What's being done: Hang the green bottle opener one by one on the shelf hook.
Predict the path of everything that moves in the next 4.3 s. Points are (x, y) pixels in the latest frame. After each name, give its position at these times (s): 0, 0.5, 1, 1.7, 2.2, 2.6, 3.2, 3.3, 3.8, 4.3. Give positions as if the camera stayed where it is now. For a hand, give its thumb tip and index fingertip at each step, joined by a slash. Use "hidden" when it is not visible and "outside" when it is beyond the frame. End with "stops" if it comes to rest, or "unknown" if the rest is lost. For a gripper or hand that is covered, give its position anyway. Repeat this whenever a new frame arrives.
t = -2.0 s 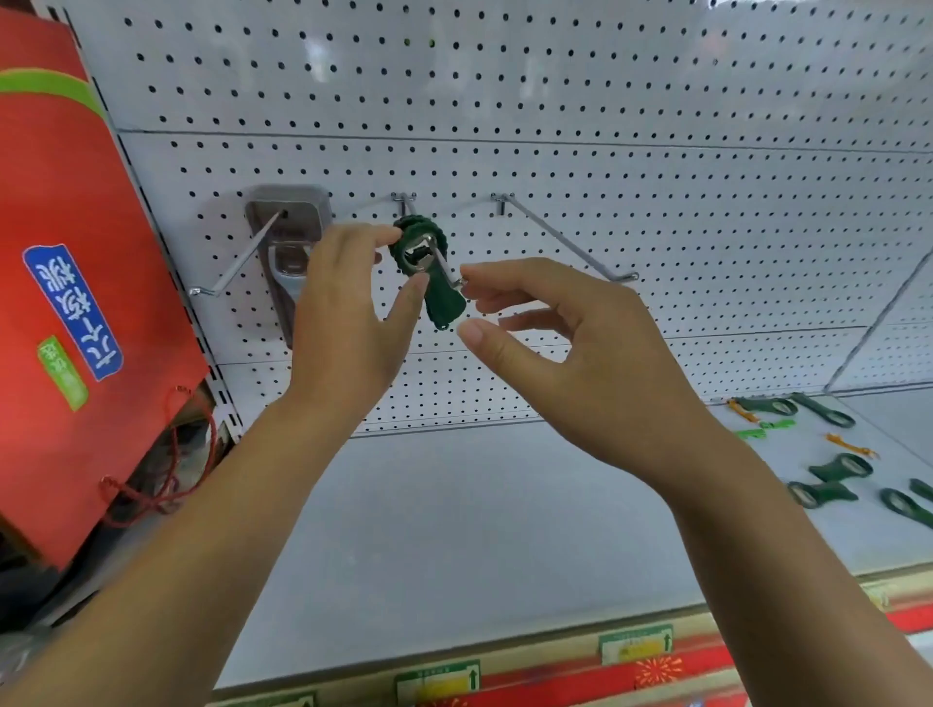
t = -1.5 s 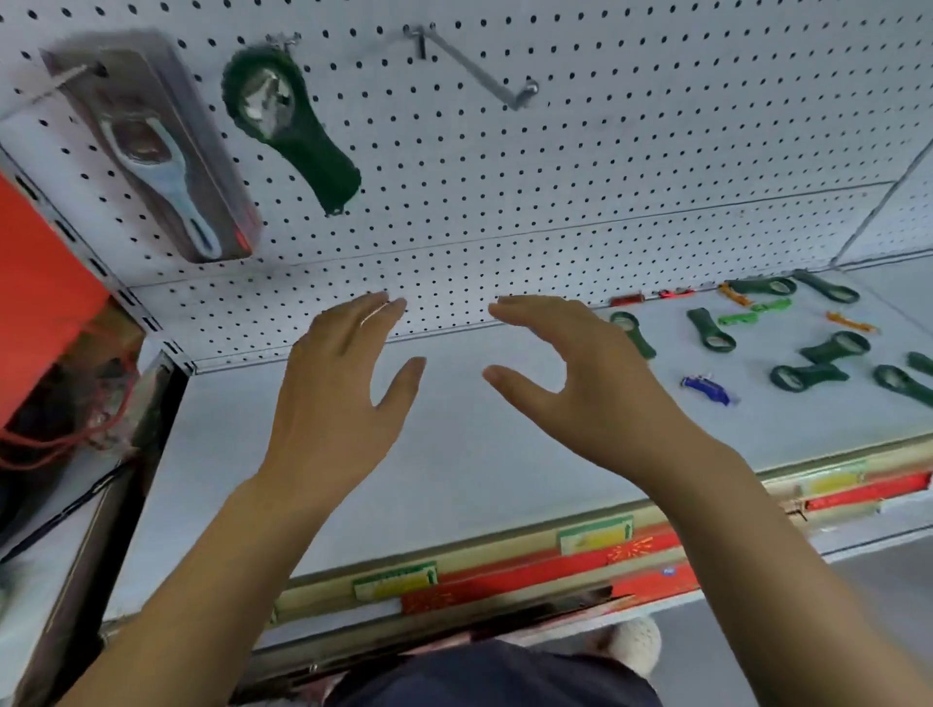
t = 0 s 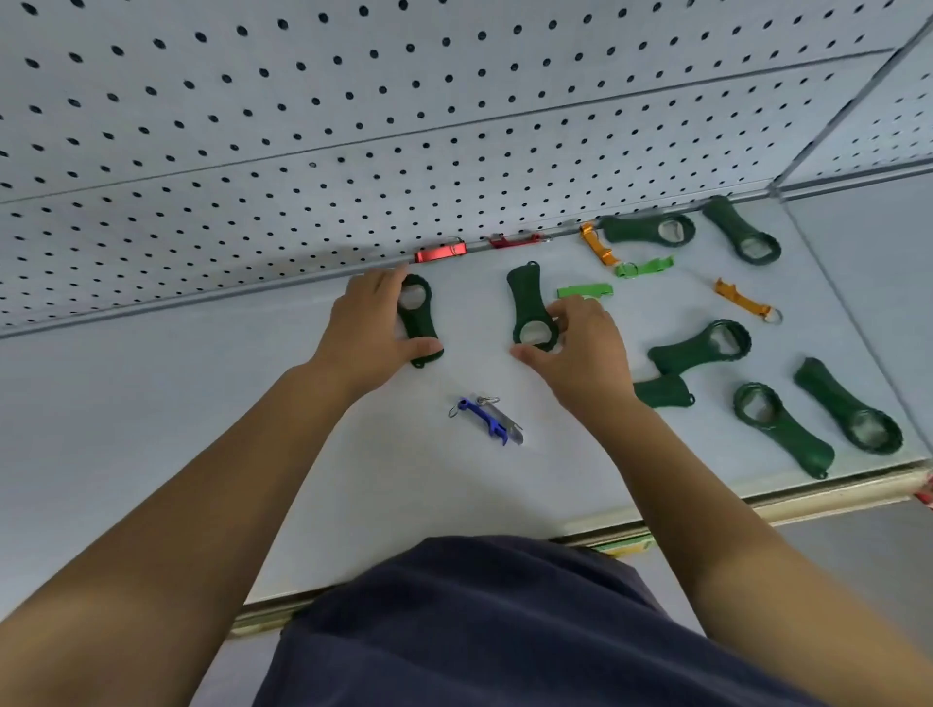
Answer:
green bottle opener: (418, 318) (392, 365) (63, 520) hidden hidden hidden hidden hidden hidden hidden
green bottle opener: (531, 306) (490, 345) (312, 436) outside hidden hidden hidden hidden hidden outside
left hand: (440, 345)/(404, 269) (371, 315)/(371, 311) (142, 362)/(161, 348) outside unknown
right hand: (513, 344)/(549, 312) (522, 334)/(529, 336) (381, 354)/(369, 364) outside unknown

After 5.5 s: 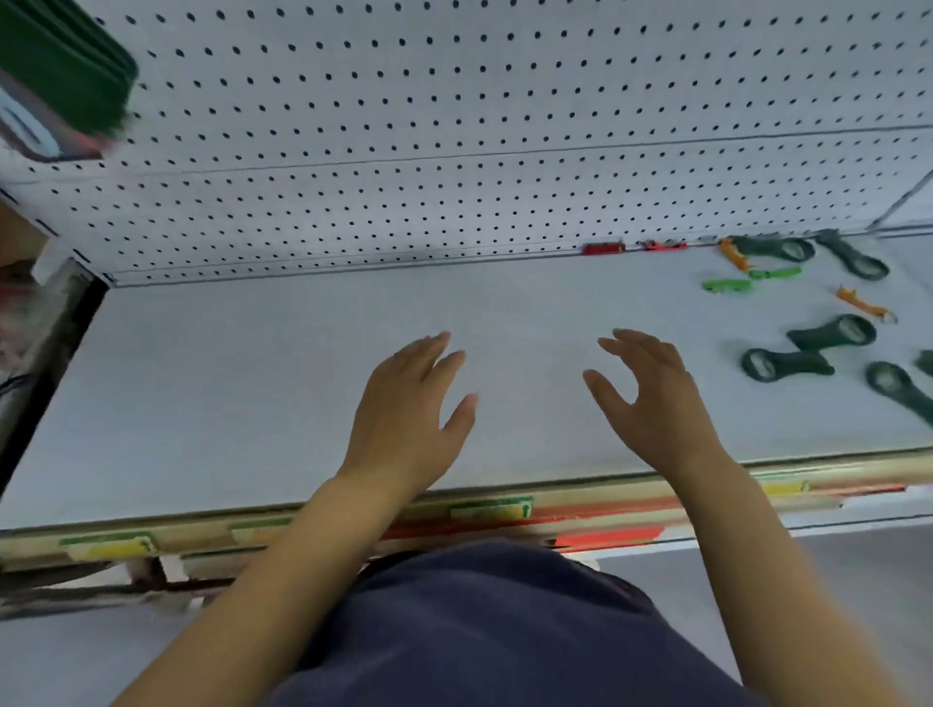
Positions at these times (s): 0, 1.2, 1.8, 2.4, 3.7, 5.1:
green bottle opener: (786, 364) (805, 362) (717, 327) (451, 309) outside (73, 80)
green bottle opener: (832, 334) (841, 329) (832, 324) (576, 316) outside outside
left hand: (472, 388)/(460, 345) (780, 387)/(756, 356) (684, 336)/(672, 304) (404, 304)/(405, 290) outside outside
right hand: (589, 376)/(601, 347) (847, 348)/(850, 320) (853, 327)/(870, 301) (606, 271)/(605, 248) outside outside

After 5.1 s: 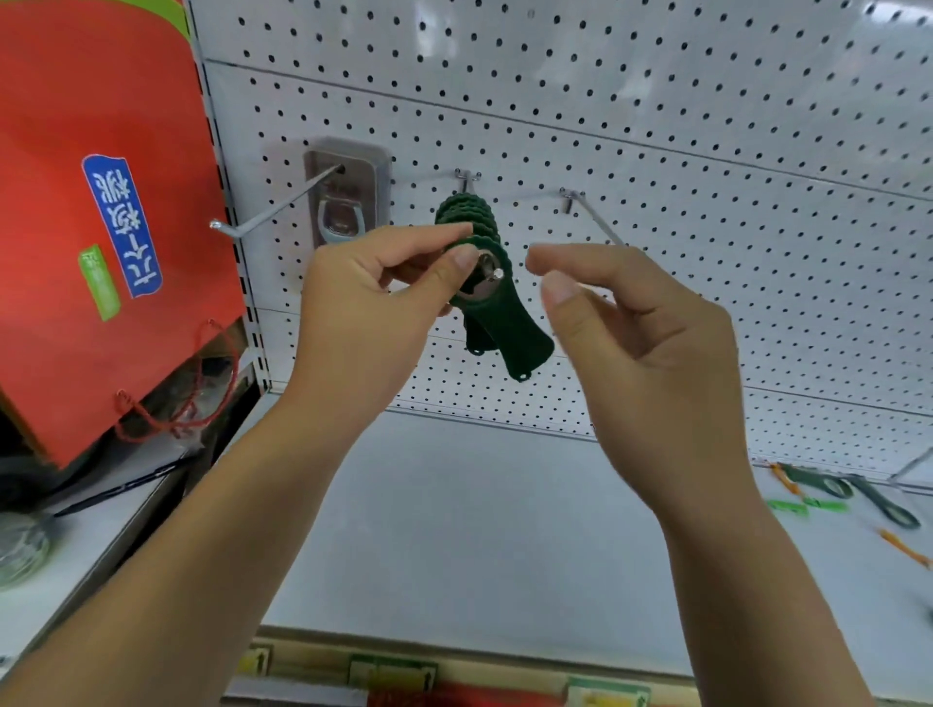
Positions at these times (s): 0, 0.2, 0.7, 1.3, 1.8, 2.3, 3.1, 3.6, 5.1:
green bottle opener: (504, 312) (476, 296) (475, 285) (470, 263) stops
green bottle opener: outside outside outside outside outside outside outside outside (653, 626)
left hand: (466, 255)/(465, 225) (457, 240)/(451, 226) (441, 242)/(433, 214) (500, 506)/(488, 446) (792, 671)/(755, 597) outside/(928, 669) outside/(926, 598) outside (560, 692)/(567, 674)
right hand: (550, 284)/(531, 259) (501, 313)/(490, 271) (499, 322)/(499, 264) (577, 525)/(600, 475) outside/(904, 668) outside outside outside (704, 606)/(708, 590)

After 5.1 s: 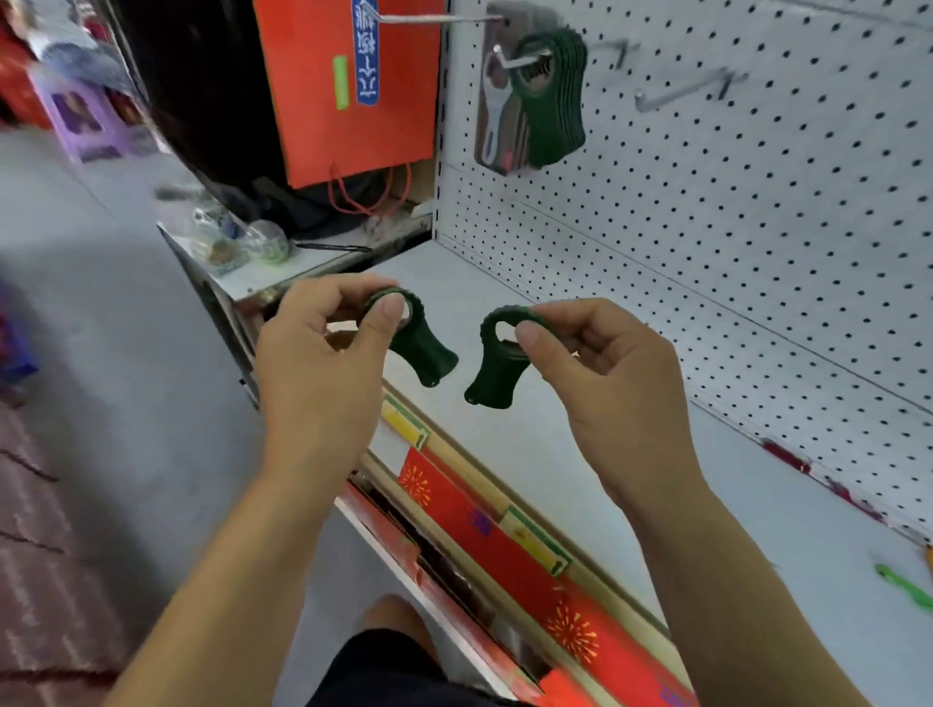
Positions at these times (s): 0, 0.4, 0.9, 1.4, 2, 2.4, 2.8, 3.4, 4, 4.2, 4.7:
green bottle opener: (413, 337) (410, 199) (441, 144) (448, 147) (520, 115) (536, 111) (541, 108) (545, 109) (545, 109) hidden hidden
green bottle opener: (501, 359) (478, 179) (497, 113) (525, 118) (480, 85) hidden hidden hidden hidden hidden hidden
left hand: (392, 298)/(396, 284) (392, 158)/(396, 140) (435, 103)/(441, 79) (444, 94)/(455, 72) (496, 41)/(508, 23) (517, 53)/(518, 49) (528, 45)/(530, 48) (490, 107)/(498, 93) (574, 405)/(598, 378) (672, 541)/(697, 505) outside
right hand: (524, 333)/(529, 318) (492, 109)/(499, 85) (511, 32)/(511, 30) (547, 52)/(544, 44) (544, 42)/(523, 37) (513, 71)/(524, 53) (503, 77)/(516, 69) (506, 166)/(538, 123) (630, 490)/(680, 464) (751, 680)/(811, 649) outside

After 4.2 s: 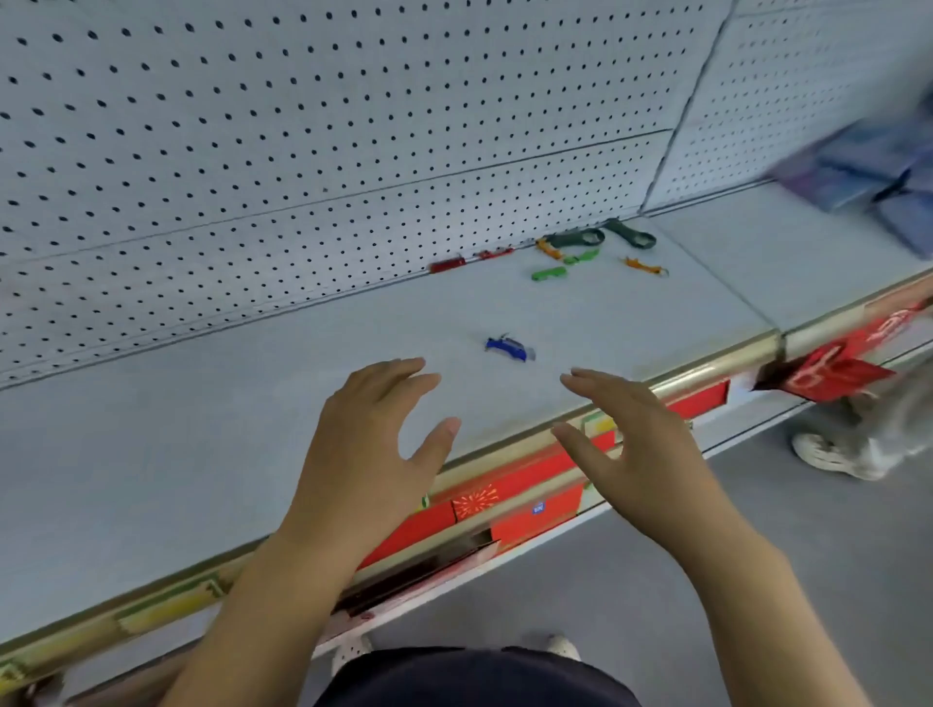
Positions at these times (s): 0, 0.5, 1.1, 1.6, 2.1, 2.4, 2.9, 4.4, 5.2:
green bottle opener: (574, 238) (574, 238) (574, 238) (574, 238) (580, 237) (574, 239) (595, 208) (385, 521) outside
green bottle opener: (630, 233) (630, 233) (630, 233) (630, 233) (628, 231) (633, 239) (693, 205) (493, 535) outside
left hand: (454, 418)/(441, 374) (624, 408)/(601, 370) (607, 272)/(587, 253) (602, 229)/(587, 219) (591, 241)/(581, 234) (588, 244)/(572, 237) (610, 202)/(603, 218) (427, 525)/(423, 501) outside
right hand: (557, 429)/(557, 376) (750, 415)/(743, 384) (726, 283)/(723, 266) (676, 230)/(673, 219) (637, 240)/(641, 232) (643, 239)/(652, 244) (703, 209)/(702, 215) (526, 497)/(511, 487) outside

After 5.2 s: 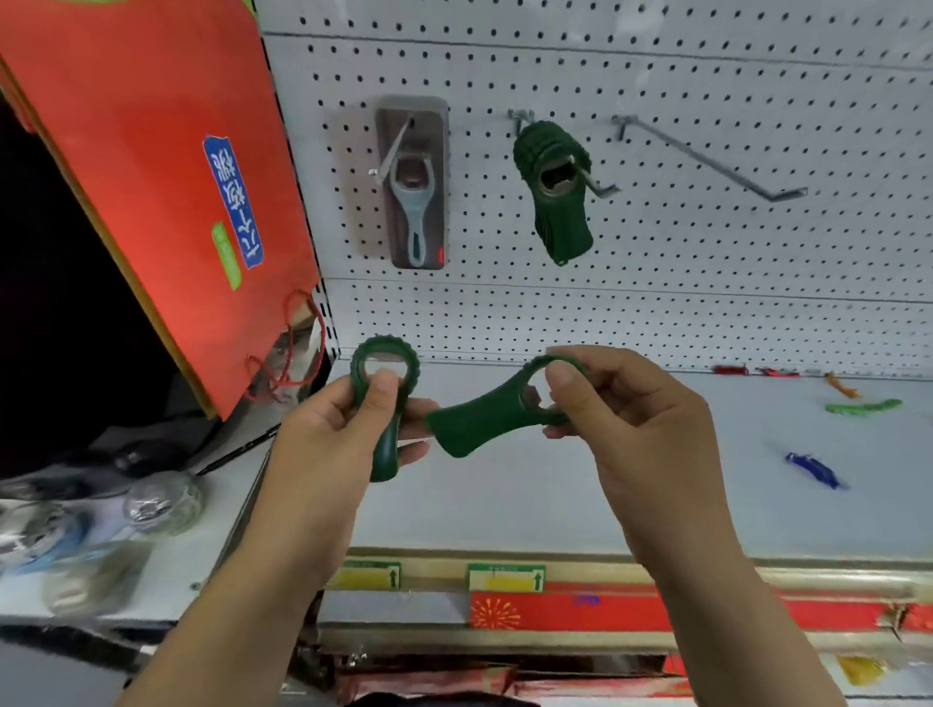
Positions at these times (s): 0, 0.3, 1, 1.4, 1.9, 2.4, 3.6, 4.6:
green bottle opener: (383, 404) (393, 335) (452, 319) (470, 331) (507, 306) (616, 235) (552, 204) (535, 169)
green bottle opener: (503, 410) (541, 313) (573, 229) (556, 220) (572, 203) hidden hidden hidden
left hand: (388, 374)/(411, 377) (391, 298)/(422, 313) (461, 271)/(478, 290) (457, 275)/(480, 286) (492, 250)/(511, 263) (573, 194)/(586, 220) (556, 140)/(529, 136) (517, 129)/(507, 126)
right hand: (557, 373)/(550, 362) (595, 240)/(622, 223) (607, 147)/(602, 154) (578, 144)/(602, 155) (665, 136)/(632, 152) (683, 205)/(668, 198) (603, 229)/(611, 182) (603, 231)/(615, 173)

